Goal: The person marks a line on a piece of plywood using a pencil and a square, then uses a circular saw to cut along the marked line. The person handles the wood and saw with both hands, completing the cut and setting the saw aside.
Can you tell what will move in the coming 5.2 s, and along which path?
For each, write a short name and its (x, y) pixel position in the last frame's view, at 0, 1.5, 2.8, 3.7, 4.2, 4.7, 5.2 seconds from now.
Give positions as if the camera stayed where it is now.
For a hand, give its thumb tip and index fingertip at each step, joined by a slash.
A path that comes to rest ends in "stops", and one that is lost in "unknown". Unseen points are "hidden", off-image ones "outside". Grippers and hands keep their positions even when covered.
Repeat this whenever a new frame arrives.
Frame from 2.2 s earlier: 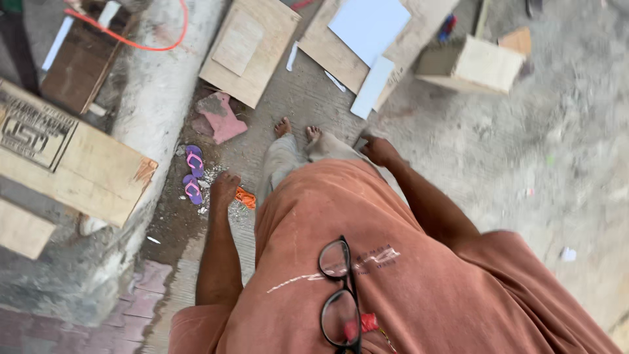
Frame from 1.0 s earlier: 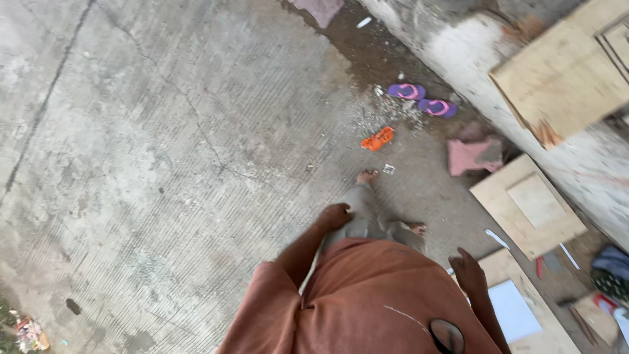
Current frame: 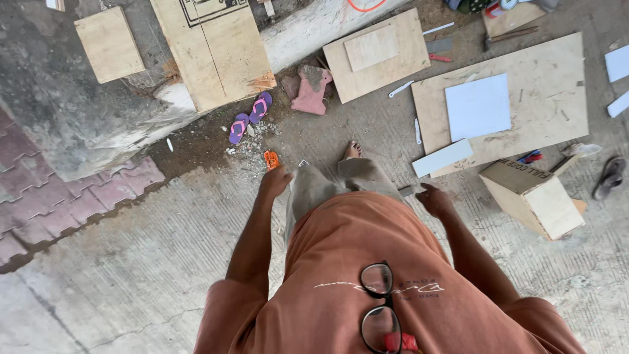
plywood panel with white laminate face: hidden (438, 128) (447, 170) (460, 177) (445, 172) (452, 174) (457, 181)
left hand: (297, 170)/(288, 164) (379, 146)/(373, 144) (426, 166)/(427, 150) (435, 171)/(435, 160) (424, 162)/(424, 153) (431, 168)/(427, 153) (434, 172)/(434, 161)
right hand: (412, 192)/(419, 179) (400, 204)/(403, 198) (391, 159)/(390, 158) (398, 155)/(396, 154) stops

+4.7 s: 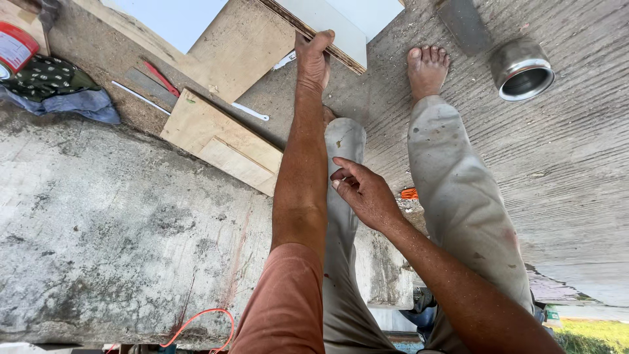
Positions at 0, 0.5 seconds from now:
plywood panel with white laminate face: (326, 25) (336, 35)

